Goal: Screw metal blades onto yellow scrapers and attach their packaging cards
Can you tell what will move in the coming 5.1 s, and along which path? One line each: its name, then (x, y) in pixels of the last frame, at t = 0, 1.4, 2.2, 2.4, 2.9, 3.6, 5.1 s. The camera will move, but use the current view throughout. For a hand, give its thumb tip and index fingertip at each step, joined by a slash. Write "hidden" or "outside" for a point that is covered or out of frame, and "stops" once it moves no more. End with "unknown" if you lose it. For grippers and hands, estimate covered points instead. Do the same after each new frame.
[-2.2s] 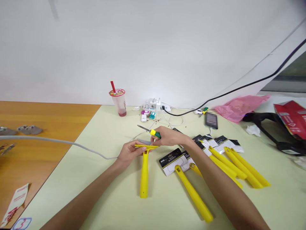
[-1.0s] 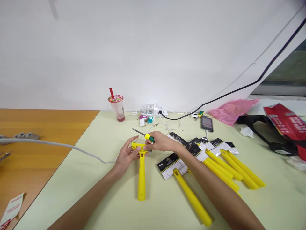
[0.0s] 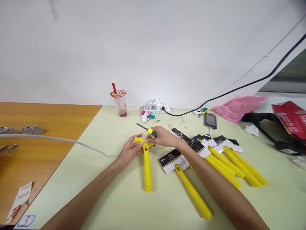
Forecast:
yellow plastic scraper: (147, 162) (138, 164) (135, 161) (135, 161) (135, 161) (135, 161) (132, 150)
green and yellow screwdriver: (150, 131) (150, 131) (151, 128) (152, 128) (151, 127) (153, 126) (157, 132)
thin metal blade: hidden hidden (151, 143) (151, 144) (150, 143) (151, 144) (133, 127)
left hand: (144, 141)/(143, 136) (147, 143)/(149, 147) (148, 145)/(149, 149) (149, 146)/(149, 150) (147, 144)/(149, 148) (147, 145)/(148, 148) (132, 132)/(134, 133)
right hand: (147, 141)/(152, 139) (147, 143)/(150, 141) (146, 143)/(151, 138) (144, 145)/(150, 138) (144, 143)/(151, 138) (146, 140)/(150, 137) (152, 139)/(163, 135)

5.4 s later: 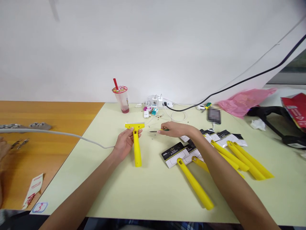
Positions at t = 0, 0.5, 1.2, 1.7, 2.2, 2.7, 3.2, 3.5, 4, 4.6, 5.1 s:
yellow plastic scraper: (137, 143) (140, 145) (140, 147) (143, 155) (142, 155) (142, 155) (141, 155) stops
green and yellow screwdriver: (162, 130) (165, 133) (167, 130) (160, 130) (157, 132) (157, 133) (159, 131) (165, 127) (165, 130) (163, 131) (161, 133)
thin metal blade: (135, 123) (139, 125) (141, 127) (149, 133) (149, 134) (149, 134) (149, 134) (148, 134) (147, 134) (145, 133) (145, 133)
left hand: (135, 127)/(137, 128) (138, 129)/(140, 130) (140, 132)/(142, 133) (148, 138)/(149, 138) (148, 138)/(149, 138) (146, 137)/(148, 138) (144, 134)/(147, 137) (143, 133)/(146, 138) (142, 134)/(147, 137) stops
right hand: (157, 133)/(165, 134) (162, 136)/(165, 138) (165, 133)/(169, 136) (154, 133)/(158, 135) (154, 135)/(156, 136) (154, 136)/(158, 136) (156, 135)/(160, 135) (163, 129)/(164, 129) (163, 133)/(164, 131) (161, 135)/(164, 136) (160, 137)/(163, 138)

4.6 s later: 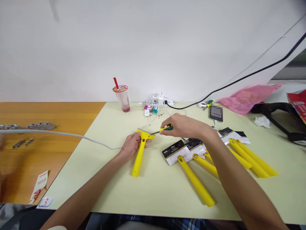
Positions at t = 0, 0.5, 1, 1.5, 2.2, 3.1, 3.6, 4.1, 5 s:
yellow plastic scraper: (141, 151) (140, 152) (136, 151) (135, 151) (138, 151) (139, 152) (142, 154) (141, 153) (145, 137)
green and yellow screwdriver: (163, 129) (161, 131) (159, 133) (158, 126) (151, 124) (151, 125) (153, 123) (154, 121) (161, 114)
left hand: (141, 132)/(146, 134) (142, 131)/(146, 134) (149, 136)/(146, 134) (147, 135)/(145, 133) (145, 134)/(145, 133) (146, 134)/(146, 134) (149, 136)/(147, 130) (151, 139)/(142, 127) (146, 140)/(150, 128)
right hand: (161, 133)/(164, 134) (160, 135)/(163, 136) (158, 136)/(160, 135) (154, 127)/(166, 132) (147, 132)/(149, 131) (147, 138)/(153, 134) (146, 136)/(152, 132) (148, 136)/(152, 130) (147, 121)/(155, 122)

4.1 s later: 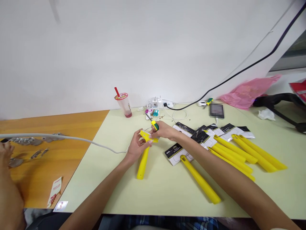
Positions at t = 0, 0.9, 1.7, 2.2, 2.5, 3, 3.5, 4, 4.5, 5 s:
yellow plastic scraper: (144, 155) (147, 139) (135, 146) (133, 145) (134, 145) (139, 148) (143, 153) stops
green and yellow screwdriver: (154, 123) (159, 117) (164, 119) (161, 120) (161, 120) (172, 113) (163, 124) (162, 125) stops
thin metal blade: (150, 134) hidden (144, 124) (141, 124) (142, 123) (149, 130) (157, 136) (159, 137) stops
left hand: (152, 141)/(144, 130) (148, 142)/(151, 130) (140, 136)/(137, 129) (137, 136)/(136, 128) (138, 136)/(136, 130) (145, 138)/(144, 133) (151, 144)/(150, 139) (153, 145)/(152, 140) stops
right hand: (150, 138)/(153, 132) (147, 124)/(155, 124) (165, 121)/(161, 120) (161, 122)/(159, 120) (161, 123)/(160, 121) (170, 114)/(172, 111) (161, 126)/(163, 122) (160, 128)/(160, 123) stops

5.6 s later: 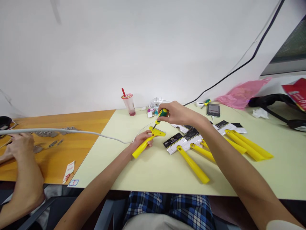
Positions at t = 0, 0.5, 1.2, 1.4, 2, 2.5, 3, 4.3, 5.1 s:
green and yellow screwdriver: (160, 118) (158, 119) (159, 118) (159, 118) (154, 118) (153, 119) (154, 118) (155, 116) (155, 116)
right hand: (158, 119)/(160, 117) (156, 122)/(157, 119) (157, 120)/(158, 118) (156, 119)/(159, 118) (152, 119)/(148, 116) (148, 122)/(149, 118) (148, 121)/(149, 115) (148, 119)/(151, 113) (148, 119)/(151, 113)

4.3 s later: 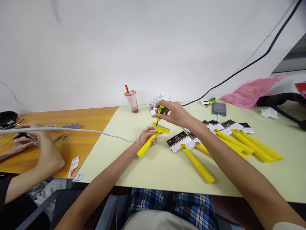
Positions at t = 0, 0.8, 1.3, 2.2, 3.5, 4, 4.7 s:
right hand: (153, 116)/(156, 110) (153, 116)/(156, 110) (154, 113)/(158, 108) (154, 111)/(159, 106) (155, 115)/(147, 107) (153, 118)/(152, 113) (153, 117)/(153, 111)

